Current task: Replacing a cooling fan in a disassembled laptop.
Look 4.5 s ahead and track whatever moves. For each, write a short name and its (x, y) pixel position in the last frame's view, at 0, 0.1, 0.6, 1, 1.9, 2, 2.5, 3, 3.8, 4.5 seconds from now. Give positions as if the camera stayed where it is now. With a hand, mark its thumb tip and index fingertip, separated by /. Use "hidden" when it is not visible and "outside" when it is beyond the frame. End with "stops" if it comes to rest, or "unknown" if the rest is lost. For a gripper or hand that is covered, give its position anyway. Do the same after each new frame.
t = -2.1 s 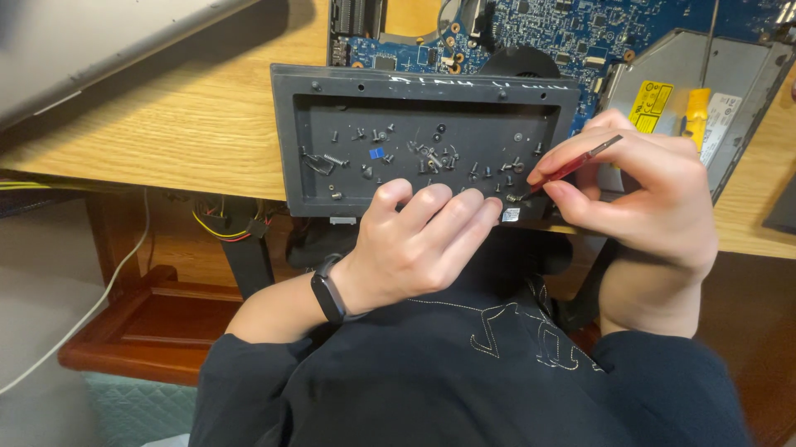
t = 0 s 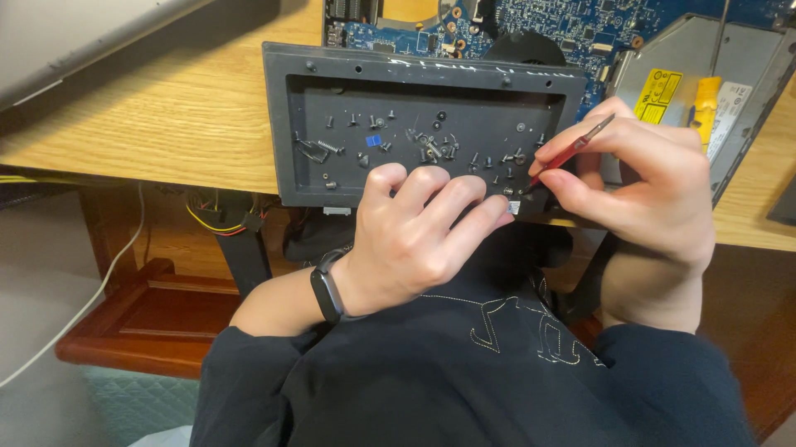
dark gray screw tray: (420, 130) (421, 131) (421, 131) (419, 131) (425, 130) (426, 131) (408, 120) (405, 111) (412, 122) (412, 122)
red tweezers: (568, 153) (569, 153) (567, 155) (565, 153) (641, 152) (704, 154) outside outside (644, 197) (424, 221)
left hand: (495, 216)/(498, 193) (495, 216)/(500, 193) (496, 216)/(499, 193) (495, 214)/(498, 194) (503, 218)/(514, 193) (514, 224)/(527, 190) (515, 210)/(525, 187) (514, 202)/(514, 178) (471, 155)/(460, 146) (372, 152)/(405, 140)
right hand: (544, 173)/(550, 151) (542, 173)/(548, 151) (540, 176)/(545, 154) (550, 174)/(541, 150) (600, 161)/(606, 139) (655, 158)/(672, 133) outside/(792, 162) (777, 145)/(780, 146) (621, 163)/(625, 149) (478, 144)/(459, 124)

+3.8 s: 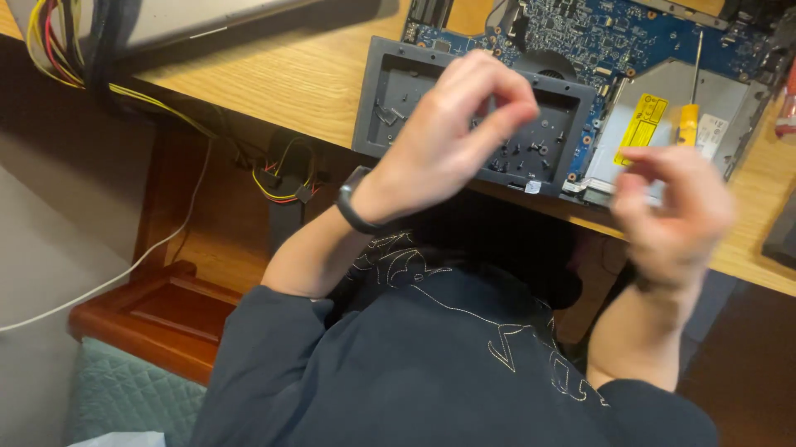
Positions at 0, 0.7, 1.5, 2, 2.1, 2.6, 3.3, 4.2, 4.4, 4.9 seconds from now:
dark gray screw tray: (473, 118) (473, 118) (473, 118) (420, 89) (412, 86) (402, 82) outside outside stops
red tweezers: (632, 143) (519, 112) outside stops
black cooling fan: (545, 68) (545, 68) (545, 68) (545, 68) (545, 68) (545, 68) (545, 68) (562, 28) (590, 13) (618, 42)
left hand: (526, 118)/(518, 113) (461, 88)/(482, 93) (531, 159)/(522, 162) (416, 53)/(408, 56) (420, 42)/(412, 42) (303, 33)/(303, 33) (140, 35)/outside (388, 39)/(391, 51) (499, 51)/(483, 47) (586, 56)/(577, 43)
right hand: (634, 174)/(638, 161) (525, 130)/(516, 105) (602, 145)/(608, 131) (499, 197)/(536, 93) (481, 195)/(504, 99) (441, 182)/(470, 87) outside (535, 68)/outside (548, 63)/outside (570, 72)/outside

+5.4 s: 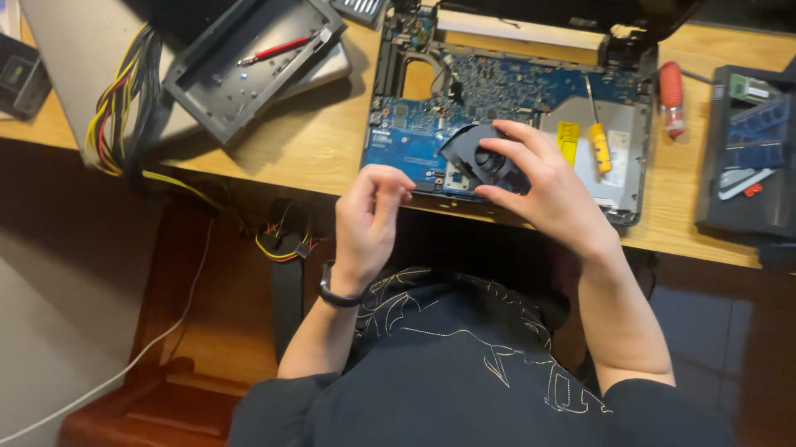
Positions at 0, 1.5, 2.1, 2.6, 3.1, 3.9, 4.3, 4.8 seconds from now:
black cooling fan: (483, 159) (563, 194) (558, 200) (593, 205) (599, 209) (599, 210) (594, 182) (564, 177)
fan cover plate: hidden hidden (572, 167) (651, 159) (655, 162) (667, 166) (680, 179) (604, 205)
left hand: (392, 175)/(401, 183) (485, 223)/(501, 209) (519, 190)/(538, 167) (541, 184)/(564, 160) (565, 169)/(597, 135) (605, 201)/(594, 186) (574, 174)/(576, 166) (547, 186)/(566, 166)
right hand: (482, 193)/(486, 142) (565, 223)/(588, 178) (547, 185)/(569, 169) (607, 179)/(626, 177) (617, 181)/(634, 176) (629, 183)/(642, 176) (641, 202)/(661, 189) (575, 228)/(635, 186)

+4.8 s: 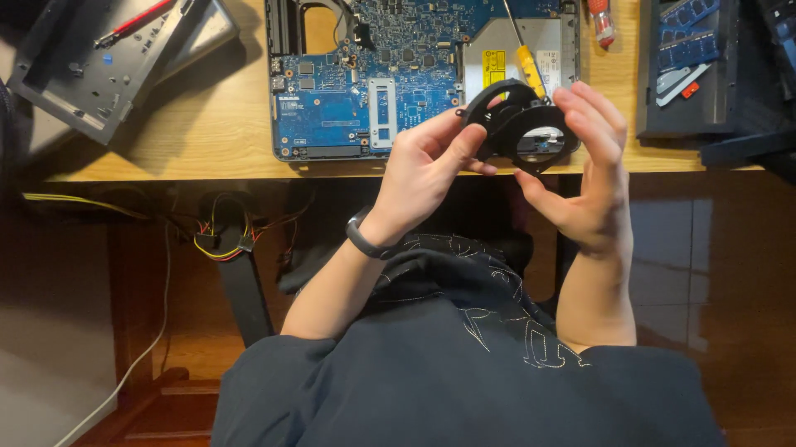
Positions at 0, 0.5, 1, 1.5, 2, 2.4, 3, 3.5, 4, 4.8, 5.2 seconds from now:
black cooling fan: (500, 114) (494, 111) (500, 110) (504, 115) (488, 107) (503, 122) (502, 125) (497, 128) (506, 149) (480, 128) (479, 144)
fan cover plate: (542, 139) (513, 116) (511, 116) (512, 120) (517, 128) (513, 126) hidden hidden hidden hidden hidden
left hand: (478, 130)/(497, 102) (487, 143)/(486, 106) (475, 137)/(488, 106) (482, 147)/(495, 110) (461, 142)/(472, 96) (477, 156)/(489, 108) (481, 163)/(494, 118) (487, 164)/(492, 115) (471, 151)/(485, 129) (457, 142)/(462, 140) (459, 146)/(468, 121)
right hand: (520, 168)/(568, 113) (505, 153)/(546, 96) (481, 154)/(542, 79) (483, 157)/(545, 82) (483, 162)/(550, 97) (478, 162)/(542, 92) (475, 158)/(536, 104) (474, 153)/(531, 110) (532, 150)/(535, 115) (534, 148)/(525, 107) (505, 161)/(504, 118)

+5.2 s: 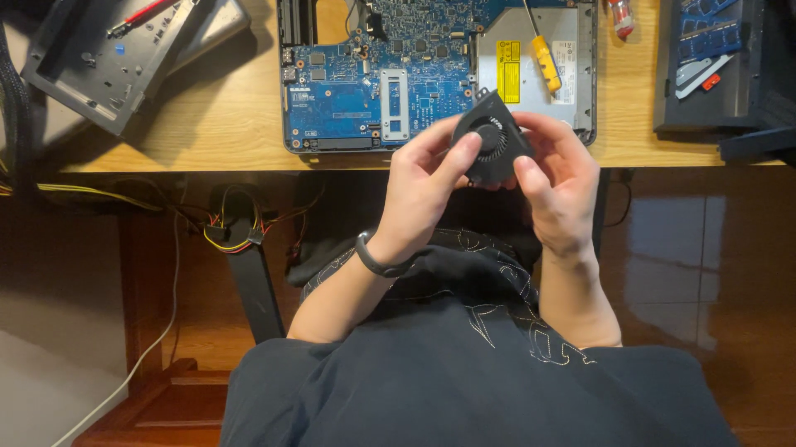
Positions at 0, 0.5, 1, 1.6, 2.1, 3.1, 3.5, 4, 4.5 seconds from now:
black cooling fan: (490, 142) (497, 145) (499, 139) (448, 139) (444, 156) (470, 205) (469, 209) (469, 211) (460, 214)
left hand: (471, 143)/(480, 118) (475, 148)/(490, 146) (480, 152)/(476, 160) (457, 169)/(459, 151) (464, 186)/(457, 164) (463, 210)/(476, 197) (463, 211)/(475, 202) (459, 213)/(466, 212) (441, 201)/(447, 196)
right hand: (517, 158)/(516, 116) (535, 158)/(525, 120) (517, 157)/(534, 105) (481, 168)/(492, 118) (479, 178)/(486, 133) (491, 181)/(491, 165) (490, 188)/(491, 171) (488, 190)/(489, 167) (482, 196)/(485, 175)

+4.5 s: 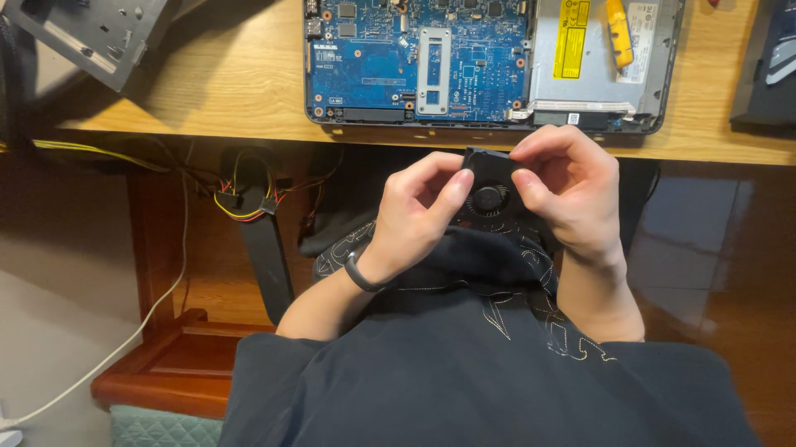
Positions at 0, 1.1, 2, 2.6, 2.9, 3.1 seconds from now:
black cooling fan: (489, 194) (502, 159) (498, 152) (459, 69) (468, 69) (461, 56)
yellow-handled screwdriver: (617, 25) (618, 7) (626, 7) outside stops
left hand: (469, 180)/(476, 173) (491, 143)/(499, 129) (488, 141)/(497, 121) (460, 43)/(454, 12) (472, 43)/(461, 22) (480, 38)/(471, 15)
right hand: (516, 175)/(522, 152) (587, 59)/(592, 54) (624, 56)/(619, 42) (667, 62)/(664, 45) (672, 65)/(670, 49) (706, 59)/(701, 48)

